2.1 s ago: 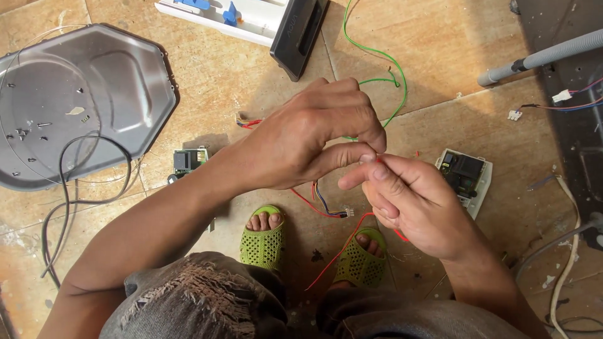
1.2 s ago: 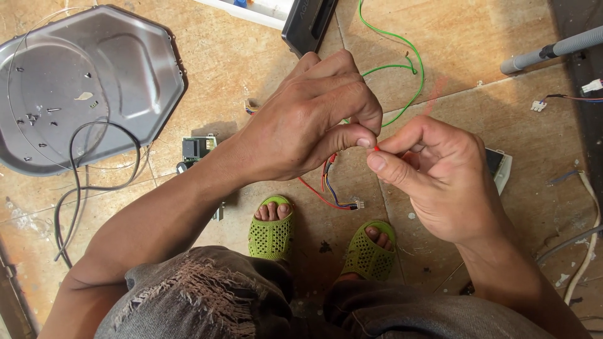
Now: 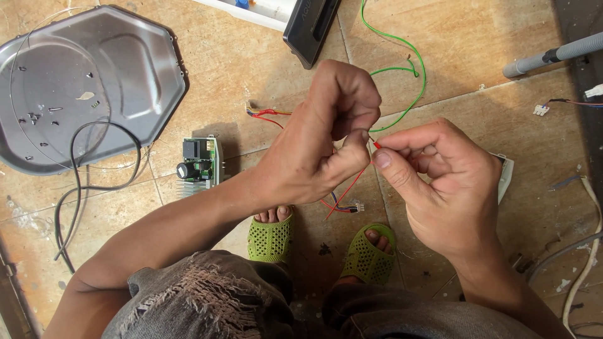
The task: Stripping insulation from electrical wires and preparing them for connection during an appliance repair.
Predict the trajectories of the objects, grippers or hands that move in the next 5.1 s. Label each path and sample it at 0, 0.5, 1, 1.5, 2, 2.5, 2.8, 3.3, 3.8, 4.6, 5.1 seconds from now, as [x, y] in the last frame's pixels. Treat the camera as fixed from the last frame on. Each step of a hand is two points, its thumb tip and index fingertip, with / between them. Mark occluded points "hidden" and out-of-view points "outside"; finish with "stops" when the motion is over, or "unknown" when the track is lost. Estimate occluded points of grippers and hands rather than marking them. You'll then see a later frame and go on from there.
red wire with stripped end: [378, 146] [393, 197] [383, 197] [379, 188] [364, 169] [367, 168] [356, 155] [424, 157] [430, 151] [419, 164] [421, 167]
multicolored wire harness with white connectors: [334, 198] [334, 198] [334, 198] [334, 198] [334, 198] [319, 141] [317, 141] [352, 129] [363, 155] [360, 132] [363, 133]
left hand: [357, 140]/[367, 106] [360, 159]/[373, 148] [361, 162]/[363, 150] [364, 160]/[359, 149] [339, 115]/[334, 104] [243, 115]/[251, 109] [276, 125]/[280, 111] [301, 88]/[326, 78] [307, 81]/[346, 89] [327, 108]/[346, 97] [330, 111]/[348, 97]
right hand: [380, 162]/[386, 148] [389, 161]/[390, 153] [381, 165]/[383, 159] [379, 162]/[382, 155] [363, 135]/[374, 126] [372, 151]/[379, 139] [368, 151]/[372, 142] [382, 133]/[398, 138] [391, 120]/[407, 135] [383, 140]/[401, 141] [381, 141]/[397, 145]

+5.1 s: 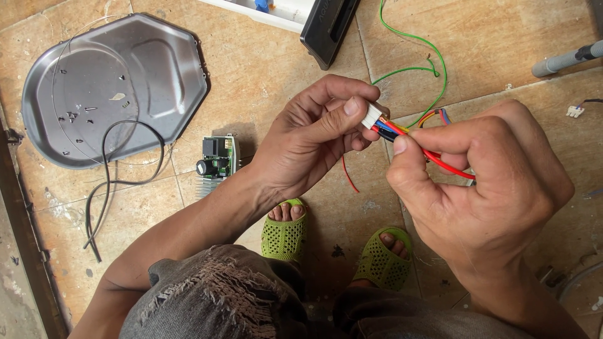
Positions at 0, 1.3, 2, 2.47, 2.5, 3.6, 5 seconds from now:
red wire with stripped end: [449, 168] [452, 168] [453, 172] [453, 179] [452, 179] [442, 180] [438, 177]
multicolored wire harness with white connectors: [388, 131] [393, 149] [393, 151] [395, 163] [395, 162] [394, 161] [387, 160]
left hand: [354, 109]/[372, 95] [377, 143]/[377, 118] [375, 146]/[374, 122] [381, 155]/[382, 132] [381, 154]/[382, 132] [380, 153]/[378, 134] [376, 152]/[374, 135]
right hand: [406, 141]/[423, 144] [412, 138]/[422, 131] [409, 150]/[426, 137] [417, 153]/[418, 148] [416, 153]/[417, 147] [413, 157]/[421, 155] [406, 160]/[415, 161]

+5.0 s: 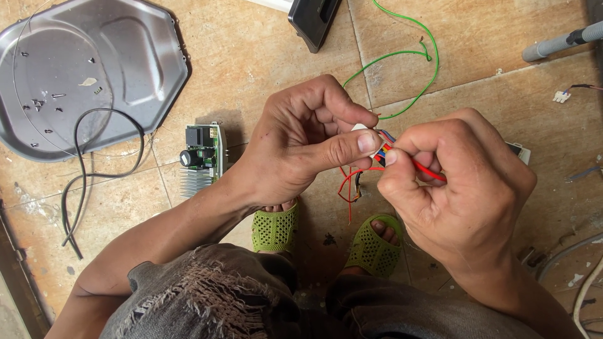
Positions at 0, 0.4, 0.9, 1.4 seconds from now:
red wire with stripped end: [429, 171] [390, 144] [386, 167] [367, 170]
multicolored wire harness with white connectors: [379, 157] [372, 148] [375, 142] [375, 130]
left hand: [366, 147]/[364, 128] [357, 128]/[360, 104] [358, 144]/[366, 85] [375, 154]/[376, 129]
right hand: [396, 153]/[406, 155] [379, 156]/[384, 141] [385, 146]/[386, 146] [385, 136]/[382, 140]

